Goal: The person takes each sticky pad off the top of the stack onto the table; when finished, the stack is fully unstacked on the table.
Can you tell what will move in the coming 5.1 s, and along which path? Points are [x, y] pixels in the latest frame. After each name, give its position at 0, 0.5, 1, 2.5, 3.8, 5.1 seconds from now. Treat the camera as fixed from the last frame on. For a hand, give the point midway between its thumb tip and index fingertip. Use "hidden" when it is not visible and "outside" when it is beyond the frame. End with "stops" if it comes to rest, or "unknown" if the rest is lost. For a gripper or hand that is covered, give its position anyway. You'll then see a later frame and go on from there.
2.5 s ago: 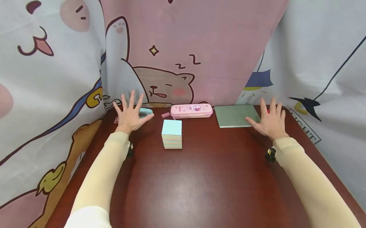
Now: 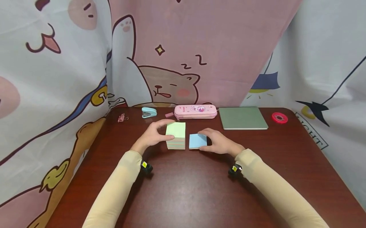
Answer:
green sticky pad: [176, 130] [176, 130] [176, 130] [210, 133] [212, 143] [212, 143]
green sticky pad: hidden hidden hidden [176, 131] [176, 131] [213, 133]
right hand: [203, 140] [200, 141] [199, 141] [212, 133] [204, 134] [215, 134]

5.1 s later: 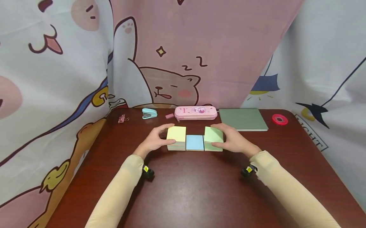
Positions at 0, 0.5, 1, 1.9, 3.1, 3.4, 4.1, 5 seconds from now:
green sticky pad: [213, 134] [231, 142] stops
yellow sticky pad: [177, 134] [177, 134] [177, 134] [177, 134] [181, 133] [200, 131] [246, 140] [250, 143]
right hand: [215, 135] [233, 141] [233, 143] [225, 136] [183, 134] [202, 133] [249, 139] [252, 143]

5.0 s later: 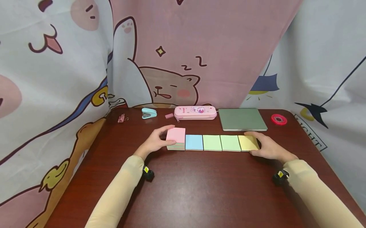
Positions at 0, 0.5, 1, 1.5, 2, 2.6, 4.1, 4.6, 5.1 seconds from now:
pink sticky pad: [176, 135] [176, 135] [176, 135] [176, 135] [176, 135] [193, 138] [177, 164] [174, 160] [175, 160]
right hand: [252, 142] [250, 142] [223, 133] [186, 135] [181, 136] [197, 139] [188, 165] [186, 162] [186, 162]

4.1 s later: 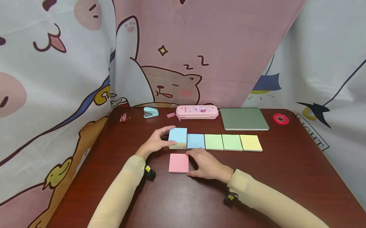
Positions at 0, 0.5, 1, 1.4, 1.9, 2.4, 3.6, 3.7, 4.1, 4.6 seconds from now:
blue sticky pad: [178, 135] [178, 135] [178, 135] [178, 135] [178, 135] [180, 135] [200, 163] [199, 162] stops
right hand: [190, 164] [188, 161] [188, 161] [192, 151] [183, 134] [183, 136] [204, 164] [203, 163] stops

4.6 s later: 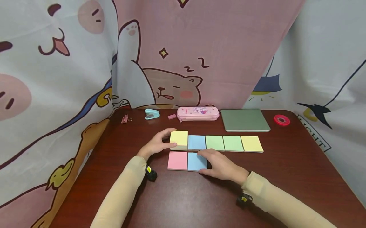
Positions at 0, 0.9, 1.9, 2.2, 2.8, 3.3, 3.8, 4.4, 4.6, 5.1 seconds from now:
yellow sticky pad: [179, 138] [179, 138] [184, 138] [202, 142] [222, 161] [219, 163] stops
right hand: [202, 163] [188, 140] [188, 139] [205, 144] [225, 162] [221, 163] [219, 162] stops

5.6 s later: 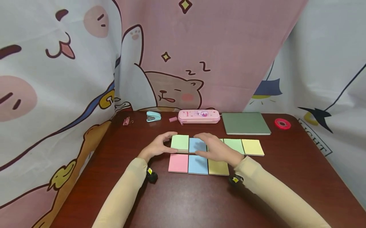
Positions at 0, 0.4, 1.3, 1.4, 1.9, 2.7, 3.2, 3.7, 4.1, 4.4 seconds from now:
green sticky pad: [180, 142] [180, 142] [201, 139] [209, 141] [234, 160] [237, 165] stops
right hand: [199, 145] [183, 143] [204, 141] [212, 144] [239, 163] [242, 167] [242, 167] [232, 155] [207, 143] [190, 142]

